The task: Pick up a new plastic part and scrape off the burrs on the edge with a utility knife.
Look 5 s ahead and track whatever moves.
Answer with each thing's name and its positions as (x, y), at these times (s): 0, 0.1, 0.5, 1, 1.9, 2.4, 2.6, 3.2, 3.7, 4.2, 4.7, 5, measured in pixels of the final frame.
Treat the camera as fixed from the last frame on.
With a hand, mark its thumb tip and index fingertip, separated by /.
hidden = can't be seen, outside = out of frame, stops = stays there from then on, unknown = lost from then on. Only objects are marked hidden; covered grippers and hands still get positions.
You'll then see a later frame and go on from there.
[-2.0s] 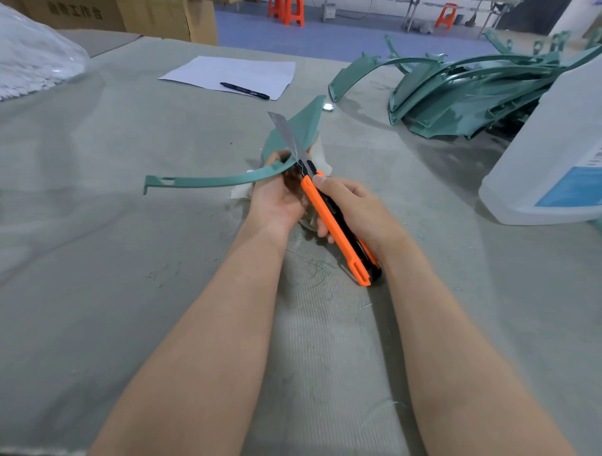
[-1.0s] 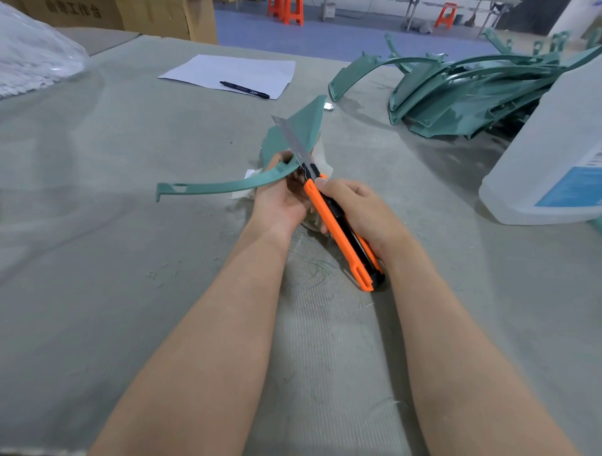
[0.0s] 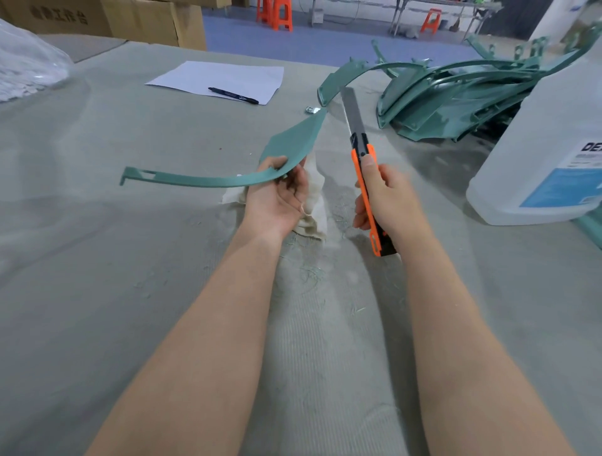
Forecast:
orange and black utility knife: (366, 174) (365, 176) (363, 174) (361, 177) (355, 180) (364, 177) (363, 178) (358, 182) (343, 190) (348, 179) (359, 180) (359, 180)
left hand: (292, 159)/(292, 154) (293, 159)/(295, 153) (285, 159)/(298, 149) (282, 162)/(297, 148) (281, 162)/(297, 150) (283, 161)/(299, 149) (284, 161)/(302, 155) (278, 161)/(298, 155) (276, 162)/(295, 154) (277, 161)/(295, 153) (282, 160)/(292, 155) (280, 156)/(282, 156)
right hand: (367, 153)/(359, 185) (366, 154)/(359, 192) (363, 152)/(359, 190) (358, 153)/(355, 193) (352, 157)/(348, 196) (364, 151)/(355, 193) (364, 154)/(355, 195) (355, 159)/(353, 198) (334, 171)/(338, 207) (346, 157)/(340, 197) (355, 158)/(353, 197) (353, 159)/(352, 198)

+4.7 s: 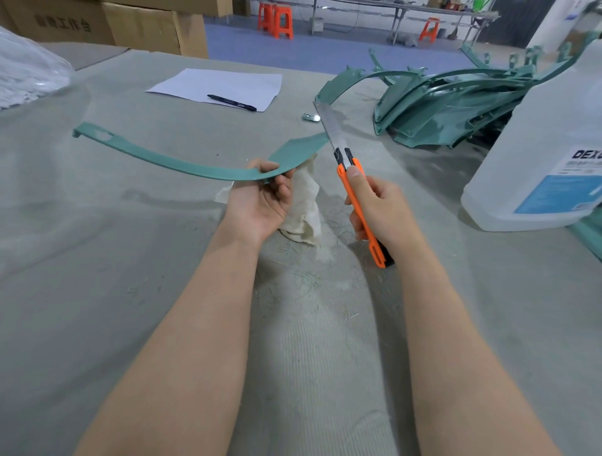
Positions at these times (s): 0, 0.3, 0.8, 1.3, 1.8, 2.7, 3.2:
curved green plastic part: (291, 156) (286, 152) (283, 151) (286, 146) (278, 146) (274, 144) (268, 139)
orange and black utility knife: (354, 187) (353, 187) (346, 190) (317, 206) (337, 193) (326, 197) (300, 205)
left hand: (278, 167)/(287, 163) (275, 163)/(277, 163) (275, 161)/(278, 161) (267, 158)/(269, 161) (272, 159)/(276, 157) (274, 156)/(277, 149) (264, 155)/(273, 155)
right hand: (349, 165)/(348, 203) (347, 166)/(347, 205) (339, 171)/(341, 209) (310, 188)/(316, 224) (330, 173)/(331, 212) (318, 177)/(319, 216) (297, 187)/(304, 224)

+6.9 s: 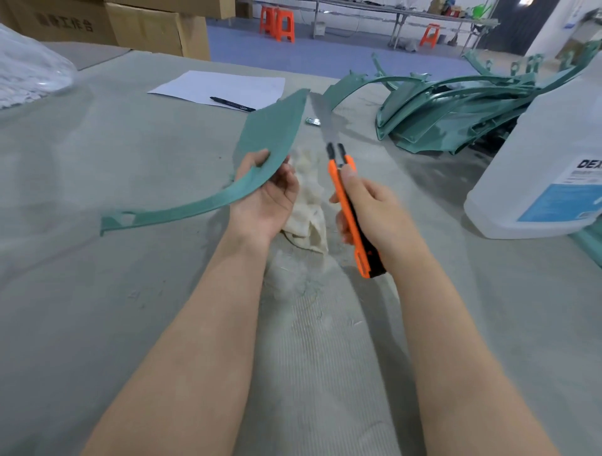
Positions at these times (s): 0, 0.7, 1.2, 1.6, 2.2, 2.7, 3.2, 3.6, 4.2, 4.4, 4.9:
curved green plastic part: (271, 141) (301, 134) (261, 128) (249, 132) (326, 157) (340, 174) (324, 145) (306, 145) (306, 155) (314, 140) (284, 136)
orange and black utility knife: (345, 186) (337, 207) (344, 224) (376, 203) (398, 170) (419, 173) (398, 180) (370, 179) (411, 177) (409, 175) (368, 175)
left hand: (274, 153)/(281, 154) (300, 149)/(318, 137) (264, 142)/(271, 131) (253, 143)/(260, 134) (326, 169)/(332, 162) (335, 191)/(345, 189) (262, 121)/(333, 155) (309, 164)/(316, 155) (287, 143)/(313, 144) (282, 125)/(330, 132) (303, 146)/(308, 150)
right hand: (339, 164)/(332, 203) (325, 209)/(324, 215) (336, 224)/(328, 229) (363, 197)/(353, 205) (389, 167)/(388, 167) (390, 164)/(408, 180) (366, 176)/(380, 187) (341, 173)/(350, 181) (382, 179)/(388, 177) (379, 175)/(388, 172) (371, 154)/(359, 195)

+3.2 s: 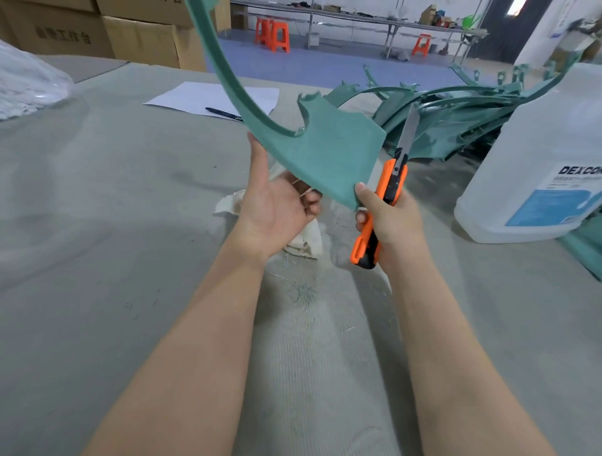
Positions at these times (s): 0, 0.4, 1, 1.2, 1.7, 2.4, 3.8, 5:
curved green plastic part: (315, 155) (298, 155) (299, 165) (306, 150) (277, 147) (303, 148) (306, 154) (299, 149)
orange and black utility knife: (388, 188) (361, 187) (401, 185) (398, 183) (359, 184) (366, 184) (358, 193) (354, 188)
left hand: (255, 133)/(324, 165) (302, 173)/(309, 164) (279, 154)/(305, 154) (275, 137)/(321, 143) (295, 156)/(301, 160) (283, 169)/(308, 165) (289, 172)/(315, 170) (284, 168)/(307, 166)
right hand: (357, 184)/(371, 195) (333, 181)/(342, 190) (373, 187)/(378, 185) (370, 183)/(379, 181) (361, 163)/(351, 203) (368, 165)/(363, 196) (353, 172)/(345, 200) (352, 166)/(341, 195)

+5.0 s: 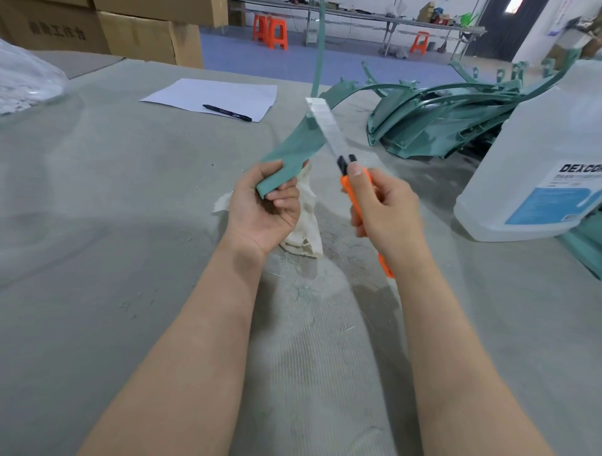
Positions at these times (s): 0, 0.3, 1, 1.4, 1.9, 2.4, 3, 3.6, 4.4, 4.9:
orange and black utility knife: (354, 186) (373, 179) (361, 189) (350, 197) (332, 213) (371, 187) (371, 181) (369, 182) (357, 195) (343, 207)
left hand: (284, 166)/(306, 163) (290, 167)/(301, 166) (287, 168)/(311, 168) (283, 167)/(310, 166) (278, 167)/(292, 168) (288, 168)/(299, 164) (292, 170)/(301, 168) (290, 169)/(307, 167) (286, 169)/(306, 167) (281, 169)/(288, 168)
right hand: (352, 163)/(340, 193) (372, 160)/(364, 190) (359, 170)/(352, 196) (347, 174)/(340, 203) (322, 188)/(317, 223) (370, 163)/(356, 190) (367, 162)/(365, 194) (367, 166)/(366, 194) (350, 173)/(342, 199) (336, 182)/(326, 210)

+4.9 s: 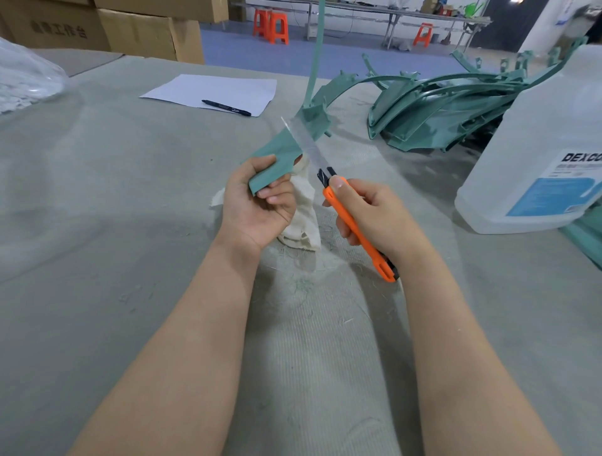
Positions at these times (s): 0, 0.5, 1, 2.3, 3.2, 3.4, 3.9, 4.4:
curved green plastic part: (287, 144) (289, 139) (273, 135) (300, 131) (297, 135) (303, 125) (310, 122) (298, 126)
orange and black utility knife: (340, 199) (312, 225) (340, 176) (356, 178) (335, 190) (331, 193) (330, 194) (302, 210)
left hand: (278, 162)/(285, 161) (275, 158)/(293, 153) (277, 147)/(287, 144) (289, 156)/(307, 150) (289, 156)/(295, 163) (286, 155)/(287, 166) (288, 155)/(289, 157) (281, 155)/(305, 144)
right hand: (333, 175)/(323, 202) (302, 202)/(300, 233) (338, 159)/(339, 192) (356, 152)/(344, 185) (331, 166)/(325, 205) (326, 169)/(322, 206) (325, 168)/(322, 208) (300, 188)/(308, 225)

